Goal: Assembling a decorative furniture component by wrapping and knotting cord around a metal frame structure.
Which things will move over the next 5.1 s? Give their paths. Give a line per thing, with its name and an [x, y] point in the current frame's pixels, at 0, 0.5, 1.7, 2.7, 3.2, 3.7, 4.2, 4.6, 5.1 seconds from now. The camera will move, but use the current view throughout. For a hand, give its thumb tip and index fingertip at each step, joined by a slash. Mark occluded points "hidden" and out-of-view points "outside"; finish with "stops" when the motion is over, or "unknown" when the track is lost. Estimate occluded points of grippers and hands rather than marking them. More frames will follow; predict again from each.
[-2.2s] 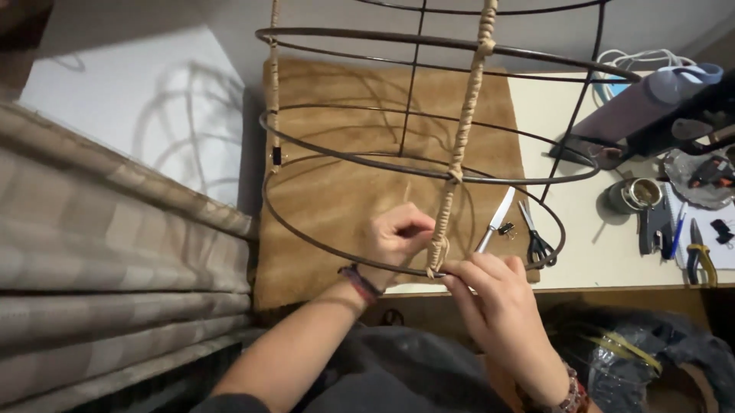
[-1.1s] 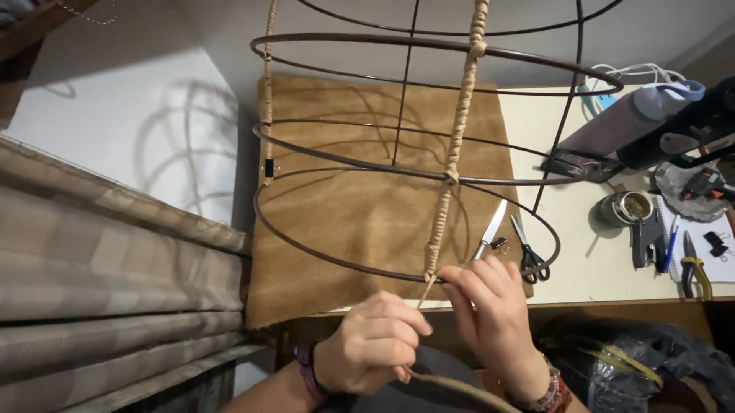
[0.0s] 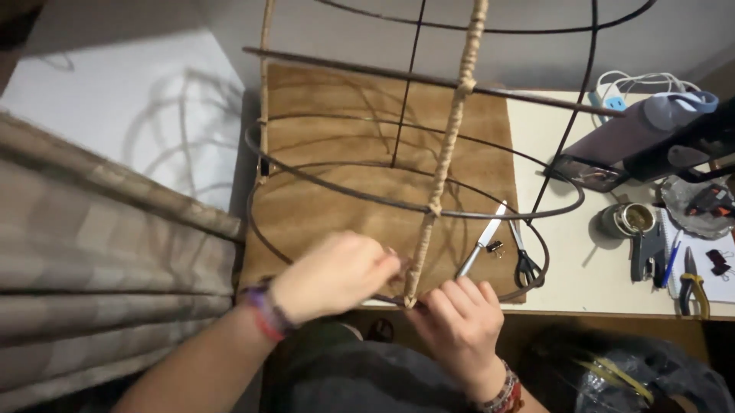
dome-shaped metal wire frame: [419, 143] [420, 136] [455, 120] [461, 134] [468, 136] [452, 136] [460, 138] [458, 130] [461, 123]
tan wrapping cord: [408, 275] [449, 205] [542, 207] [523, 158] [528, 171] [532, 176] [524, 174] [539, 189] [549, 189]
black-handled scissors: [524, 260] [524, 260] [524, 260] hidden hidden hidden [563, 249] [517, 256] [529, 273]
black binder clip: [494, 247] [494, 247] [495, 248] [492, 248] [499, 257] [479, 259] [518, 271] stops
left hand: [398, 268]/[374, 276] [433, 236]/[440, 242] [494, 231]/[487, 257] [502, 219]/[502, 229] [510, 223]/[522, 239] [499, 221]/[507, 222] [496, 228]/[498, 222] [492, 227]/[495, 225] [490, 230]/[495, 225]
right hand: [401, 300]/[432, 311] [417, 289]/[438, 299] [493, 250]/[489, 256] [496, 251]/[482, 228] [500, 257]/[497, 232] [482, 268]/[486, 241] [589, 285]/[572, 252] [529, 277]/[534, 257] [531, 287]/[538, 277]

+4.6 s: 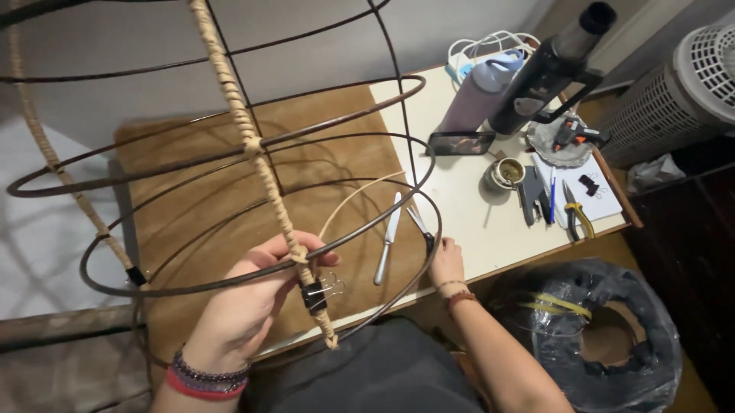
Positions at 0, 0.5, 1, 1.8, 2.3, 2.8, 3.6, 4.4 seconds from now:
dome-shaped metal wire frame: [241, 172] [245, 162] [231, 170] [240, 177] [246, 183] [244, 179] [248, 172] [218, 163]
tan wrapping cord: [348, 201] [360, 196] [336, 208] [338, 197] [338, 193] [341, 195] [332, 226] [245, 321]
black-handled scissors: [426, 235] [441, 247] [447, 301] [372, 304] [368, 294] [366, 300] [465, 296] [261, 144]
left hand: [309, 255]/[321, 249] [311, 258]/[324, 247] [312, 252]/[327, 241] [311, 256]/[338, 250] [317, 259]/[338, 249] [318, 259]/[339, 249] [316, 294]/[330, 279] [224, 362]/[243, 367]
right hand: [437, 253]/[436, 233] [441, 262]/[445, 251] [440, 315]/[431, 287] [358, 334]/[383, 325] [354, 307]/[392, 305] [343, 334]/[387, 330] [478, 346]/[464, 288] [285, 151]/[269, 130]

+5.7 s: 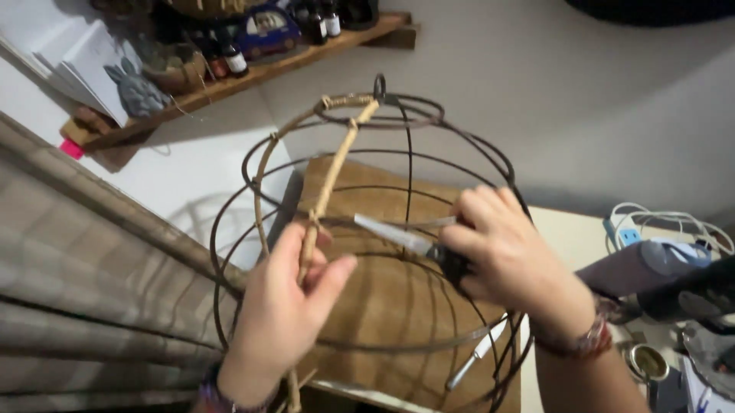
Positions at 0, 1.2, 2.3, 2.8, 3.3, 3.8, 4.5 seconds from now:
dome-shaped metal wire frame: [373, 247] [400, 254] [397, 265] [394, 263] [356, 247] [481, 309] [481, 309]
black-handled scissors: [436, 252] [330, 362] [399, 401] [401, 376] outside [525, 397] [482, 372]
black binder clip: outside outside outside outside outside outside [675, 402]
left hand: [351, 263]/[330, 254] [280, 262]/[292, 260] [316, 208]/[307, 215] [306, 236]/[309, 225] outside/[489, 406] [552, 379]/[556, 386] [504, 355]/[492, 336]
right hand: [464, 263]/[455, 244] [354, 356]/[346, 343] [408, 381]/[382, 373] [411, 360]/[392, 352] outside/[470, 387] outside [670, 405]/[675, 400]

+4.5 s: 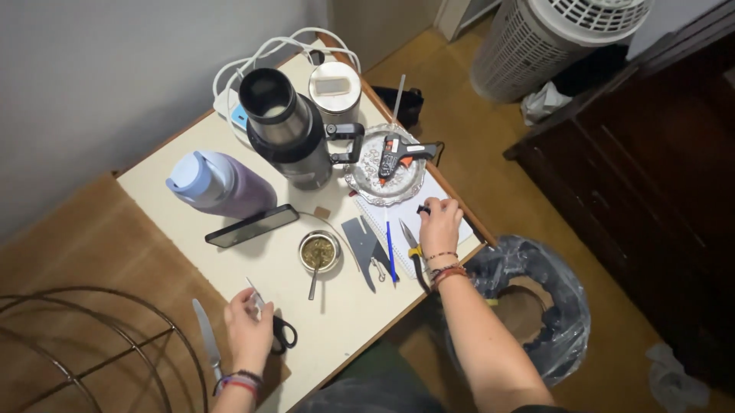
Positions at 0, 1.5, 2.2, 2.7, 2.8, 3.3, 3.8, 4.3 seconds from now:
black-handled scissors: [273, 324] [313, 296] stops
black binder clip: [423, 210] [318, 273] stops
long tan cord strand: hidden [471, 327] [507, 362] [546, 391] [552, 393] [576, 360] [513, 394] outside
left hand: [268, 304]/[252, 292] [441, 369]/[444, 367] [488, 383]/[491, 359] [446, 353]/[443, 363] [449, 347]/[458, 340] [549, 379]/[548, 378] [486, 405]/outside outside
right hand: [424, 212]/[426, 204] [474, 341]/[479, 331] [506, 362]/[516, 363] [668, 408]/[656, 400] [645, 388]/[638, 392] [557, 364]/[544, 360] [530, 383]/[519, 383] outside

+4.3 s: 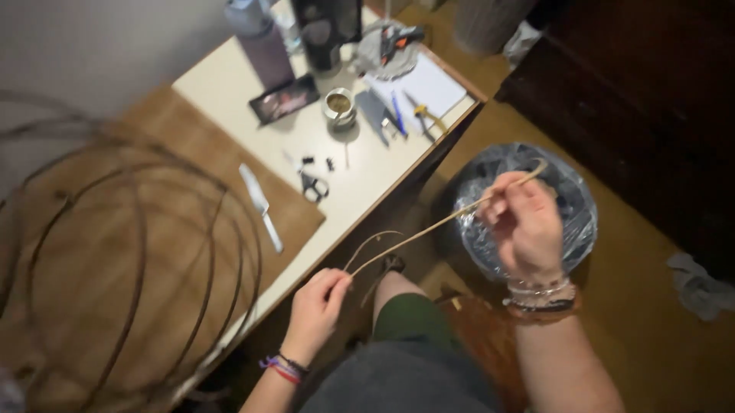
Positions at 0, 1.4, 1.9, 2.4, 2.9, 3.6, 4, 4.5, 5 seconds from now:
long tan cord strand: [419, 234] [289, 341] [278, 393] [273, 401] [301, 370] [276, 409] [292, 363] stops
left hand: [345, 280]/[351, 287] [202, 383]/[215, 382] outside/[266, 412] outside/[248, 359] [235, 379]/[218, 356] outside/[268, 370] [224, 380]/[228, 388] [250, 386]/[256, 380] [248, 380]/[256, 373]
right hand: [509, 184]/[497, 190] [367, 326]/[353, 339] [308, 375]/[300, 382] [292, 377]/[287, 394] [349, 338]/[334, 353] [289, 380]/[284, 395] [373, 320]/[360, 334] [341, 338]/[322, 349] [338, 345]/[322, 355]

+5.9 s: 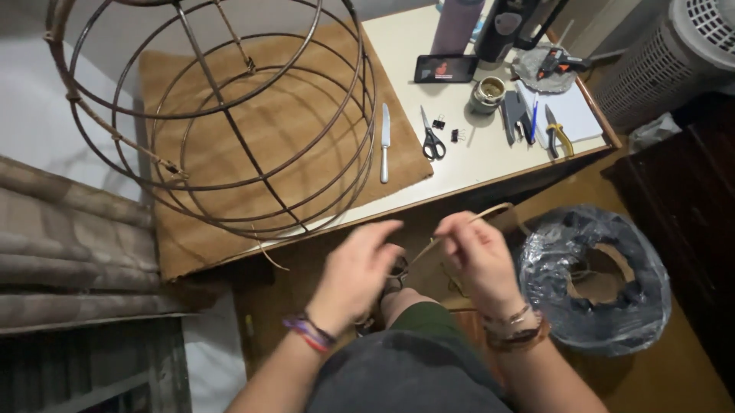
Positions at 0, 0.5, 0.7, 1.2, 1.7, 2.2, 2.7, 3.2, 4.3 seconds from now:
black-handled scissors: [431, 138] [431, 138] [431, 138] [425, 135] [470, 134] [449, 115] [441, 123] [422, 137] [433, 154]
long tan cord strand: [425, 249] [419, 178] [417, 131] [420, 102] [425, 98] [437, 99] [426, 85] [402, 88] [334, 95]
left hand: [392, 247]/[399, 223] [394, 187]/[397, 203] [392, 148]/[403, 157] [403, 114]/[412, 121] [404, 114]/[414, 121] [431, 101]/[435, 112] [422, 86]/[431, 93] [402, 87]/[414, 86] [338, 100]/[355, 106]
right hand: [457, 220]/[437, 235] [450, 170]/[445, 175] [435, 152]/[436, 149] [431, 145]/[434, 144] [472, 148]/[460, 141] [439, 131]/[439, 133] [434, 142]/[441, 136] [418, 163]/[415, 156] [410, 173]/[406, 165]

